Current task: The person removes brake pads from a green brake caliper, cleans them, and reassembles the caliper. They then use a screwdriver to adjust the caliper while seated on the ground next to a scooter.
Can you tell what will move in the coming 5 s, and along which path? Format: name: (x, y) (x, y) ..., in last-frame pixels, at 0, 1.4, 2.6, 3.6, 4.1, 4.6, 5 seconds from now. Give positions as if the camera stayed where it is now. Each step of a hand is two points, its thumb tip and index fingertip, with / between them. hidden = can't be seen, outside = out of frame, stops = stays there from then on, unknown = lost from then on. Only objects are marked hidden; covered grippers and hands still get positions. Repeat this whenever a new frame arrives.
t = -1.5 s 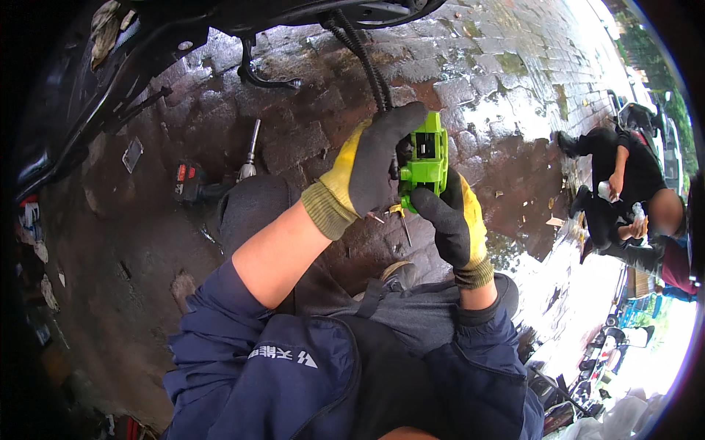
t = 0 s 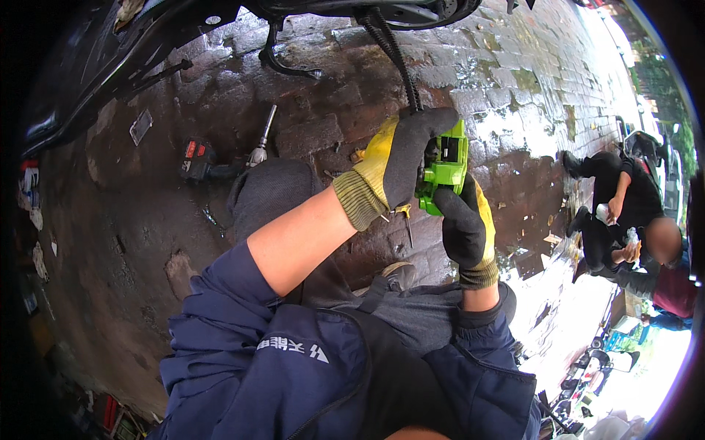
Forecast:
green brake caliper: (444, 165) (435, 170) (415, 180) (354, 189) (387, 168) (351, 166) (367, 153)
screwdriver with brown handle: (384, 218) (384, 214) (391, 202) hidden hidden hidden hidden
left hand: (447, 154)/(451, 124) (445, 120)/(452, 133) (413, 137)/(428, 137) (301, 124)/(353, 132) (355, 132)/(385, 137) (342, 135)/(362, 138) (353, 124)/(371, 120)
right hand: (447, 194)/(439, 162) (479, 136)/(435, 129) (435, 143)/(423, 151) (397, 177)/(381, 171) (376, 199)/(393, 143) (362, 190)/(371, 148) (381, 169)/(381, 131)

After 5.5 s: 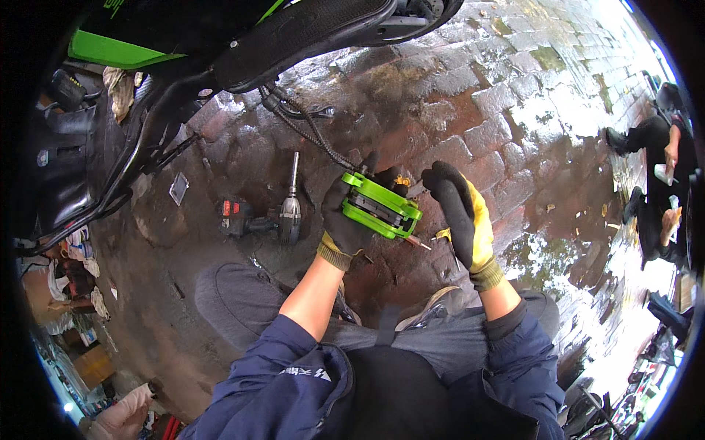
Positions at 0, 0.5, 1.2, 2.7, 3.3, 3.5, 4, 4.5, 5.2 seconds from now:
green brake caliper: (380, 206) (383, 193) (376, 199) (399, 173) (406, 170) (402, 168) (408, 167) (410, 171) (394, 175)
screwdriver with brown handle: (412, 239) (396, 229) (399, 237) (424, 172) (440, 178) (422, 166) (443, 170) (422, 189) (486, 178)
left hand: (341, 181)/(375, 157) (336, 175)/(364, 165) (336, 174)/(359, 159) (364, 162)/(370, 139) (382, 169)/(374, 137) (367, 163)/(369, 139) (378, 165)/(374, 137) (374, 163)/(376, 137) (358, 170)/(363, 147)
right hand: (445, 188)/(439, 166) (426, 255)/(438, 253) (453, 246)/(452, 245) (422, 208)/(417, 189) (414, 205)/(411, 183) (409, 201)/(399, 183) (423, 193)/(409, 178) (418, 220)/(409, 207) (477, 211)/(460, 192)

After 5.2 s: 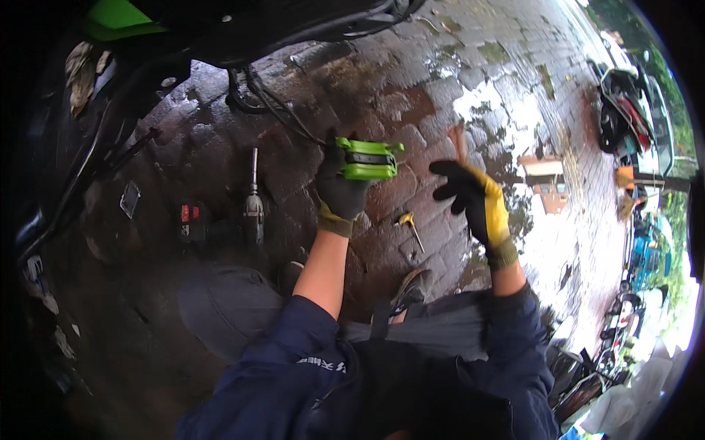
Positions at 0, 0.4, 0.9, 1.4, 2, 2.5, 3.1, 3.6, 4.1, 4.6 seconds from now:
green brake caliper: (368, 159) (366, 162) (352, 180) (319, 229) (326, 226) (368, 204) (417, 188) (429, 188) (422, 190) (415, 190)
screwdriver with brown handle: (462, 156) (437, 205) (425, 180) (477, 151) (452, 198) (398, 233) (457, 194) (458, 191) (452, 190) (446, 192)
left hand: (334, 156)/(335, 134) (330, 149)/(340, 136) (319, 162)/(334, 150) (284, 205)/(301, 198) (286, 202)/(309, 188) (346, 175)/(362, 176) (376, 170)/(401, 159) (407, 144)/(428, 148) (409, 160)/(424, 152) (419, 186)/(423, 166)
right hand: (455, 186)/(438, 171) (437, 217)/(427, 212) (424, 190)/(423, 170) (474, 166)/(463, 136) (449, 216)/(437, 187) (402, 239)/(394, 188) (429, 225)/(421, 197) (435, 214)/(420, 188) (429, 218)/(414, 189) (429, 223)/(415, 201)

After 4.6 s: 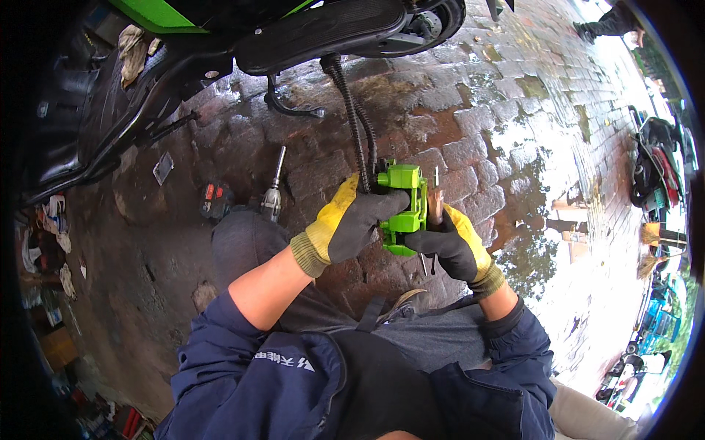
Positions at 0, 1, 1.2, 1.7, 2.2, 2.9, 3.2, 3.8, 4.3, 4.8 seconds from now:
green brake caliper: (403, 207) (392, 215) (395, 215) (420, 207) (421, 203) (425, 204) (430, 206) (437, 199) stops
screwdriver with brown handle: (435, 213) (427, 215) (432, 211) (516, 210) (564, 227) (532, 306) (515, 325) (510, 313) (510, 304) (522, 290)
left hand: (404, 203)/(413, 185) (393, 204)/(401, 192) (392, 203)/(408, 195) (415, 180)/(435, 177) (415, 178)/(433, 175) (395, 160)/(430, 162) (403, 164)/(441, 167) (424, 167)/(450, 168) (424, 163)/(446, 158) (424, 163)/(443, 161)
right hand: (412, 240)/(406, 218) (407, 242)/(405, 218) (415, 236)/(408, 220) (521, 202)/(496, 169) (581, 228)/(567, 199) (517, 305)/(512, 283) (493, 310)/(498, 299) (504, 297)/(498, 283) (503, 279)/(494, 270) (522, 262)/(498, 257)

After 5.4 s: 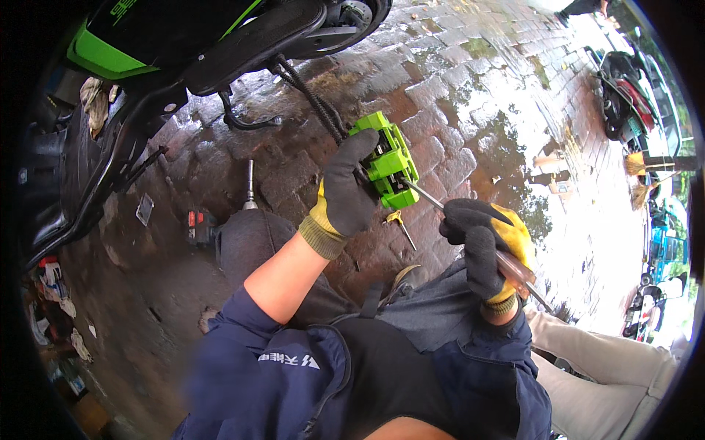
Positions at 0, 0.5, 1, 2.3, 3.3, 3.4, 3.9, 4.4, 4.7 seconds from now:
screwdriver with brown handle: (485, 251) (486, 243) (488, 223) (473, 207) (462, 207) (463, 201) (475, 200) (473, 200) (472, 206)
left hand: (368, 136)/(392, 133) (362, 133)/(390, 133) (333, 129)/(389, 132) (356, 146)/(384, 143) (356, 136)/(383, 138) (361, 138)/(384, 136) (349, 139)/(375, 132) (357, 138)/(386, 143) (354, 135)/(387, 139)
right hand: (470, 233)/(458, 218) (473, 223)/(456, 215) (491, 201)/(459, 188) (460, 175)/(437, 175) (449, 179)/(433, 166) (450, 174)/(433, 163) (453, 171)/(439, 162) (464, 171)/(441, 159) (459, 179)/(438, 163)

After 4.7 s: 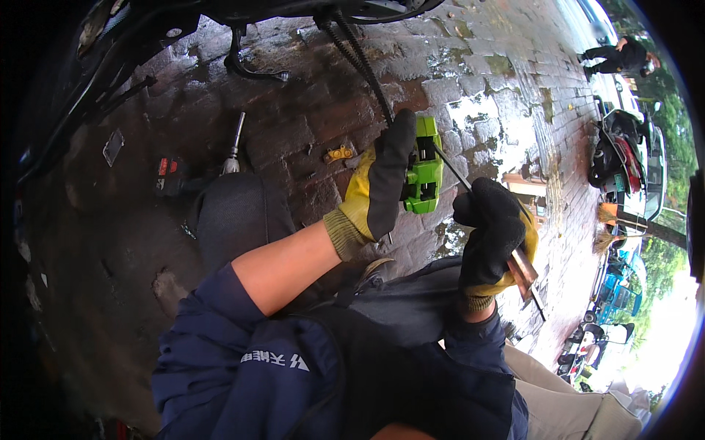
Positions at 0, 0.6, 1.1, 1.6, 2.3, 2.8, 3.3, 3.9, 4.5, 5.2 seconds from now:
green brake caliper: (423, 167) (424, 166) (419, 169) (422, 168) hidden hidden (417, 172) (412, 173) (405, 177) (420, 171)
screwdriver with brown handle: (500, 236) (505, 228) (501, 213) (499, 234) (500, 236) (483, 238) (487, 228) (509, 245) (508, 229) (522, 243)
right hand: (500, 210)/(474, 181) (507, 195)/(477, 178) (493, 196)/(478, 175) (504, 200)/(469, 182) (508, 209)/(473, 181) (461, 208)/(461, 189) (479, 205)/(466, 183) (519, 236)/(493, 216) (517, 215)/(494, 199) (552, 239)/(518, 213)

